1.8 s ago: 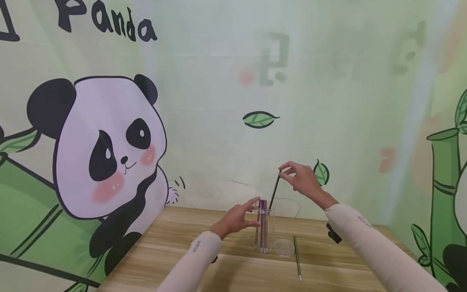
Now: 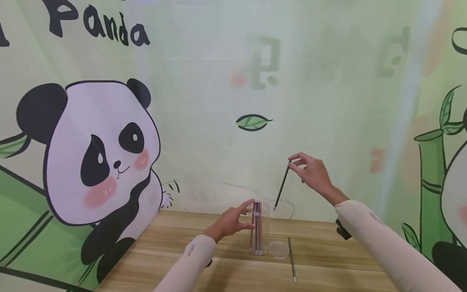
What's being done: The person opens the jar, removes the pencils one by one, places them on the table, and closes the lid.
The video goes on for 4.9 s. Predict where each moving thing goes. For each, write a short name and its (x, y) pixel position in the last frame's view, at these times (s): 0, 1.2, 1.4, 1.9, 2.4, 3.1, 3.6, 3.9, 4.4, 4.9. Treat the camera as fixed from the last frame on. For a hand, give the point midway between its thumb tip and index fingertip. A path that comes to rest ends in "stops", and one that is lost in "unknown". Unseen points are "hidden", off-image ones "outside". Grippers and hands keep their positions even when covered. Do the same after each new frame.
green and black striped pencil: (282, 187) (299, 235) (298, 239) (296, 248) (296, 257) stops
right hand: (282, 161) (291, 204) (291, 208) (287, 218) (285, 227) (284, 230) (284, 228) (284, 217) (270, 197) (263, 192)

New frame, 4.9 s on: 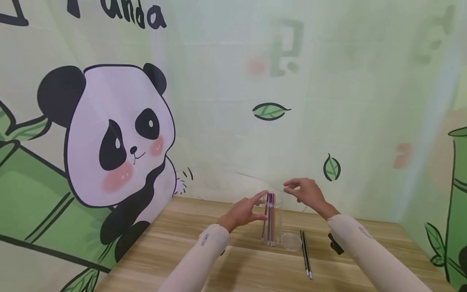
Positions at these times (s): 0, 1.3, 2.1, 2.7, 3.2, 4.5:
red and black striped pencil: hidden (273, 221) (273, 221) (272, 221) (273, 215) (276, 196)
right hand: (278, 185) (265, 193) (264, 194) (265, 192) (268, 187) (275, 173)

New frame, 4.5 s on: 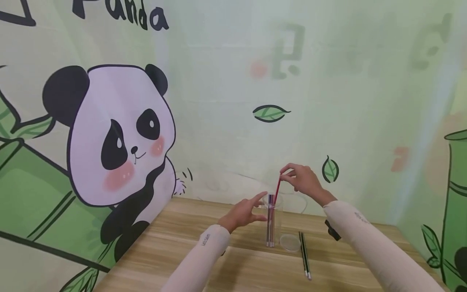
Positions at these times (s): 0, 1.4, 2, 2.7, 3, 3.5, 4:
red and black striped pencil: (276, 197) (284, 188) (287, 182) (289, 178) (290, 176) (294, 175) (302, 187)
right hand: (275, 174) (284, 163) (286, 159) (290, 155) (291, 153) (295, 153) (299, 162)

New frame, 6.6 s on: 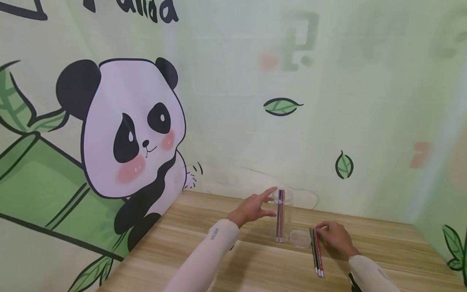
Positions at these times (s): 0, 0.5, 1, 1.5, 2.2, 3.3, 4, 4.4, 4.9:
right hand: (307, 223) (307, 223) (310, 220) (308, 204) (305, 187) (284, 182) (276, 188) stops

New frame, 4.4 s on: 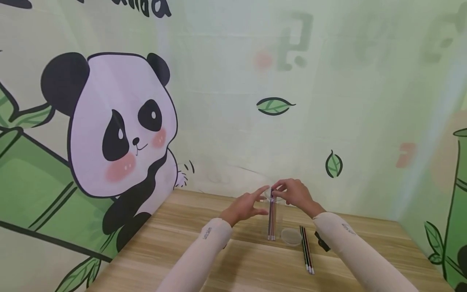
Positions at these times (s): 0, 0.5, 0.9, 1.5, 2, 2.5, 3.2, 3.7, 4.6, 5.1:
blue and black striped pencil: (272, 215) (272, 216) (272, 215) (276, 206) (279, 200) (282, 193) (288, 181) (291, 177) (306, 178) (319, 206)
right hand: (267, 187) (268, 188) (268, 188) (273, 180) (277, 174) (281, 167) (288, 157) (292, 152) (306, 151) (314, 176)

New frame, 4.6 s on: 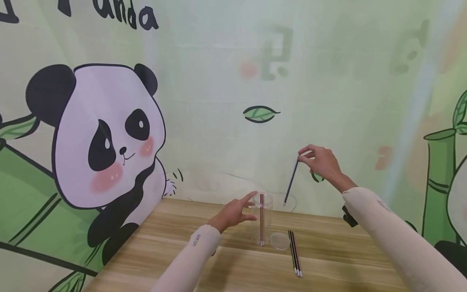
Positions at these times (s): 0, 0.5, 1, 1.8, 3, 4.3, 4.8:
blue and black striped pencil: (291, 181) (304, 208) (301, 234) (302, 249) (300, 254) stops
right hand: (291, 156) (299, 179) (294, 200) (292, 217) (288, 226) (279, 195) (267, 188)

